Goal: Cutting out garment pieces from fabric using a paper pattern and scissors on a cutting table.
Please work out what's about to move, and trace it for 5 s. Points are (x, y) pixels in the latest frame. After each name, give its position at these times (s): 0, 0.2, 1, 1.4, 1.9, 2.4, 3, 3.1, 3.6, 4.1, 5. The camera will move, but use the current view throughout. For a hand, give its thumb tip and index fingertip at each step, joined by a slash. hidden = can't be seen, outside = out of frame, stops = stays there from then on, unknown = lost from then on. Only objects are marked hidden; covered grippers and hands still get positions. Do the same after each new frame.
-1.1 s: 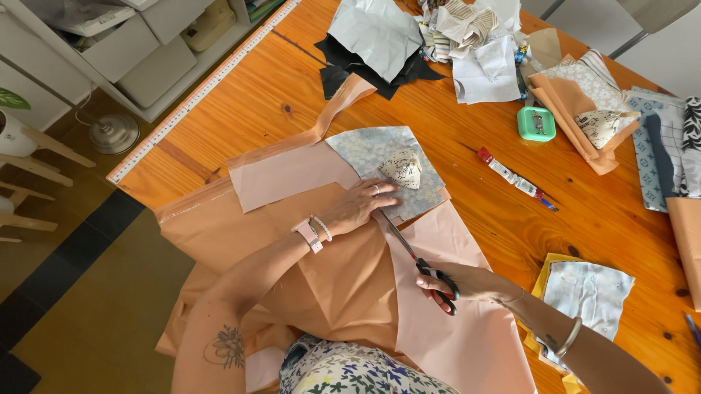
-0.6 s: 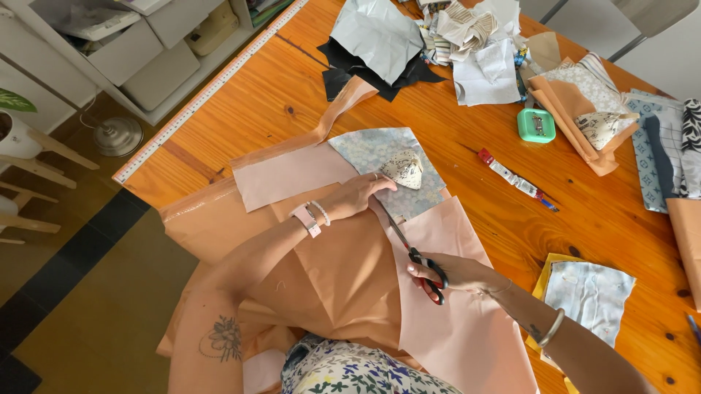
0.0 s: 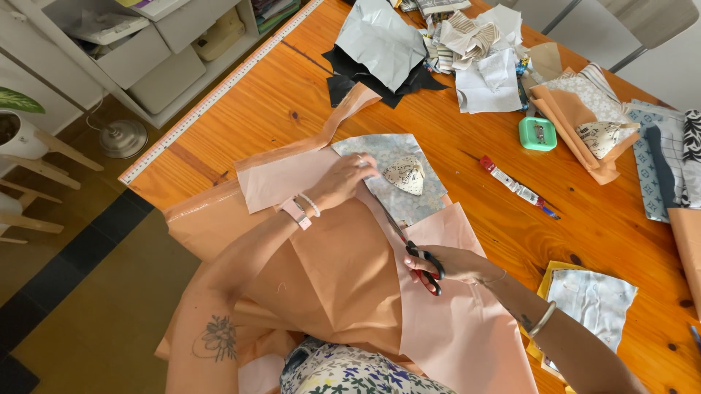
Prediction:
black and red scissors: (411, 247) (410, 244) (407, 232) (399, 219) (402, 212) (400, 203) (395, 188) (392, 186) (390, 182) (386, 179) (382, 183)
left hand: (350, 183)/(375, 181) (335, 181)/(365, 176) (339, 179)/(366, 176) (339, 168)/(363, 171) (345, 156)/(370, 157) (348, 150)/(372, 156) (352, 140)/(373, 155) stops
right hand: (404, 260)/(413, 273) (403, 258)/(413, 271) (399, 245)/(410, 255) (392, 232)/(403, 244) (394, 221)/(405, 237) (391, 213)/(404, 227) (386, 200)/(400, 212) (382, 196)/(397, 209) (382, 192)/(397, 205) (377, 189)/(392, 199) (372, 197)/(386, 199)

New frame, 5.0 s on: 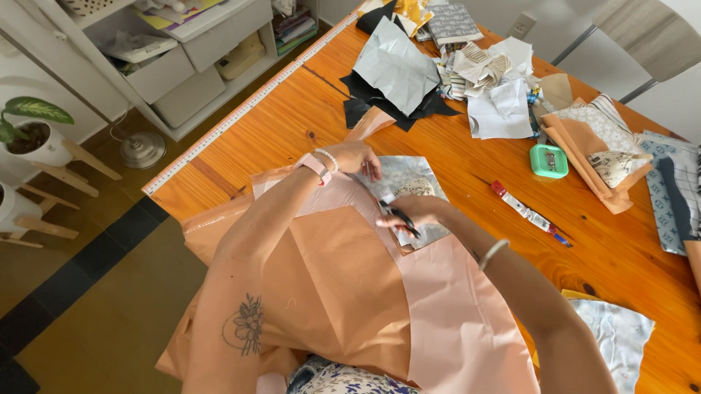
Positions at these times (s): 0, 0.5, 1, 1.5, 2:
black and red scissors: (389, 210) (480, 269) (487, 280) (525, 229) (516, 217)
blue-grey patterned template piece: (405, 182) (405, 182) (424, 217) (463, 185) (463, 171)
left hand: (359, 166)/(378, 181) (425, 190)/(443, 187) (432, 215)/(442, 207) (462, 186)/(457, 182) (459, 183)/(458, 179)
right hand: (378, 224)/(392, 226) (460, 286)/(469, 280) (472, 316)/(490, 287) (516, 256)/(517, 231) (508, 236)/(502, 215)

